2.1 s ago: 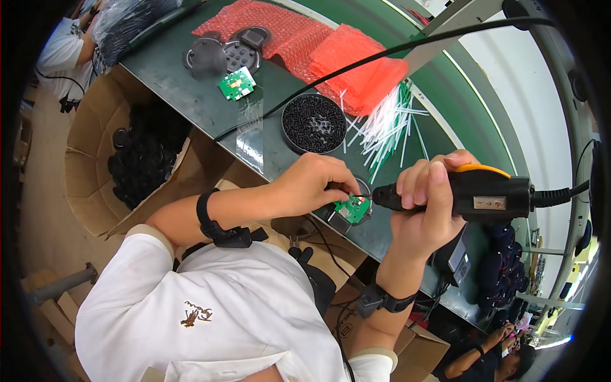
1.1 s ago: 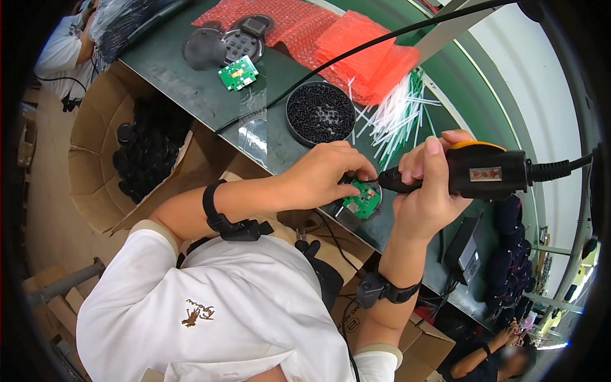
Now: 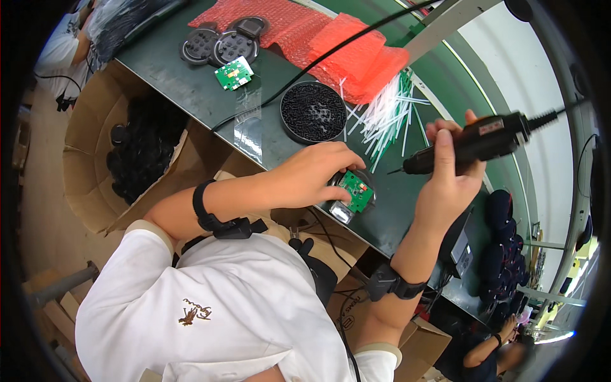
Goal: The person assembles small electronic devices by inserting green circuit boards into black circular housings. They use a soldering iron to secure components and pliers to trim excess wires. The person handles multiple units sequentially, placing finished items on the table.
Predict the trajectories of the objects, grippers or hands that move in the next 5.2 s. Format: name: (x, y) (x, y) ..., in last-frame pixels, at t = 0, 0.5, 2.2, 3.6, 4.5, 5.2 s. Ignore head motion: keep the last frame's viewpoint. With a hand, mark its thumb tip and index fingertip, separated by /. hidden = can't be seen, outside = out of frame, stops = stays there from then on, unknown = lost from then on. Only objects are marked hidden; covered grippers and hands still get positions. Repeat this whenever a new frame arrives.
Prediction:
black and orange electric screwdriver: (466, 146) (461, 65) stops
black round housing with fitted circuit board: (353, 192) (370, 208) hidden (468, 167) stops
green circuit board: (234, 74) (234, 74) (233, 75) (391, 215) (362, 208) (351, 202)
black round housing: (234, 49) (234, 49) (234, 49) (331, 189) (353, 197) (349, 200)
left hand: (342, 200)/(359, 170) (354, 220)/(361, 196) (234, 90)/(223, 64) (321, 182)/(324, 161) (349, 207)/(355, 188) (320, 219)/(352, 195)
right hand: (436, 136)/(463, 121) (370, 220)/(382, 202) (454, 156)/(457, 150) (385, 214)/(402, 199) (371, 205)/(374, 194) (357, 208)/(366, 191)

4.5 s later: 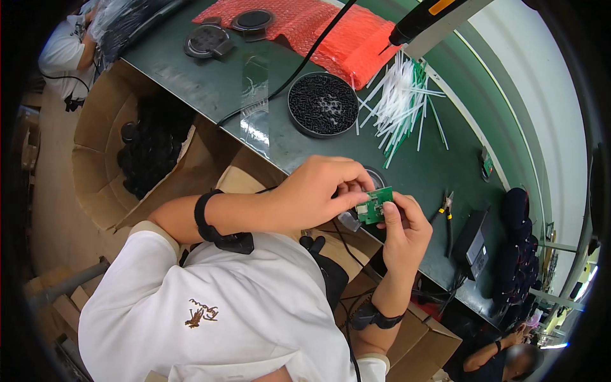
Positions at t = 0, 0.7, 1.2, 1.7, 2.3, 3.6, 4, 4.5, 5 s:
black and orange electric screwdriver: (428, 13) (428, 13) (428, 13) (428, 13) (428, 13) (428, 13) (428, 13) (479, 119) (483, 164)
green circuit board: (375, 205) (363, 198) hidden hidden hidden (361, 196) stops
black round housing: (366, 194) (361, 197) (378, 199) (377, 202) (375, 204) (362, 190) (361, 191) (356, 197) (356, 197)
left hand: (361, 204)/(367, 184) (331, 216)/(364, 191) (362, 208)/(375, 182) (365, 208)/(377, 187) (356, 207)/(373, 190) (335, 237)/(354, 207) (339, 207)/(348, 186) (336, 118)/(335, 114) (350, 145)/(354, 139)
right hand: (384, 203)/(388, 191) (370, 206)/(380, 187) (378, 208)/(387, 189) (376, 207)/(383, 194) (373, 209)/(383, 197) (363, 208)/(373, 194) (378, 200)/(387, 180) (451, 116)/(460, 102) (475, 138)/(472, 111)

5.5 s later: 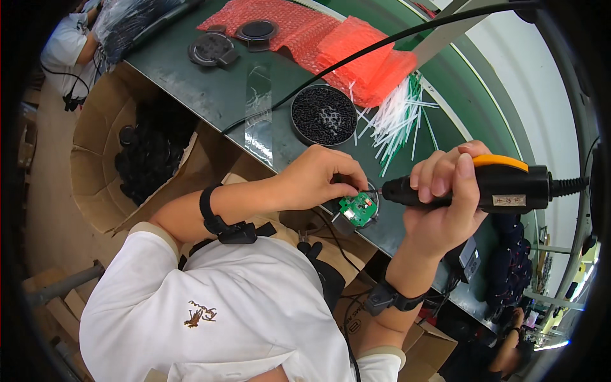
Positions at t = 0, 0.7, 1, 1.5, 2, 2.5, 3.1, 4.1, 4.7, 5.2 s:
black and orange electric screwdriver: (470, 188) (461, 185) (456, 180) (451, 176) (447, 179) (454, 88) stops
green circuit board: (358, 208) (359, 206) (359, 207) (359, 205) (359, 205) (359, 210) (469, 158) (481, 169) (493, 179) (493, 179)
black round housing: (356, 206) (357, 205) (357, 206) (357, 205) (359, 205) (364, 204) (468, 160) (481, 170) (492, 180) (492, 180)
black round housing: (212, 49) (212, 49) (212, 49) (212, 49) (212, 49) (212, 49) (212, 49) (212, 49) (216, 47) (318, 170)
left hand: (352, 196)/(360, 185) (355, 200)/(370, 183) (353, 201)/(371, 183) (353, 202)/(370, 180) (349, 201)/(364, 178) (346, 194)/(359, 175) (344, 189)/(351, 182) (353, 205)/(356, 199) (213, 59)/(200, 34) (299, 168)/(312, 138)
right hand: (463, 153)/(460, 139) (445, 150)/(448, 140) (438, 144)/(442, 137) (422, 138)/(433, 140) (417, 151)/(431, 144) (380, 198)/(381, 192) (478, 172)/(488, 176) (448, 141)/(456, 140) (409, 178)/(418, 164) (417, 176)/(422, 165)

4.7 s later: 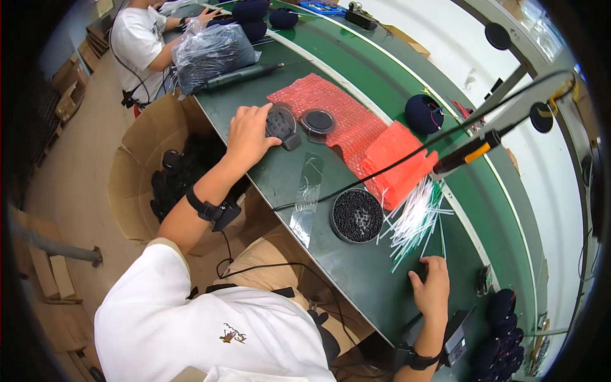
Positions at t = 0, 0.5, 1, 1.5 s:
black round housing: (281, 124) (345, 261) (383, 280) (385, 279)
left hand: (276, 134)/(270, 107) (330, 255)/(346, 235) (365, 301)/(377, 284) (368, 301)/(365, 290)
right hand: (414, 274)/(424, 263) (421, 273)/(427, 265) (468, 165)/(470, 152) (460, 157)/(470, 148)

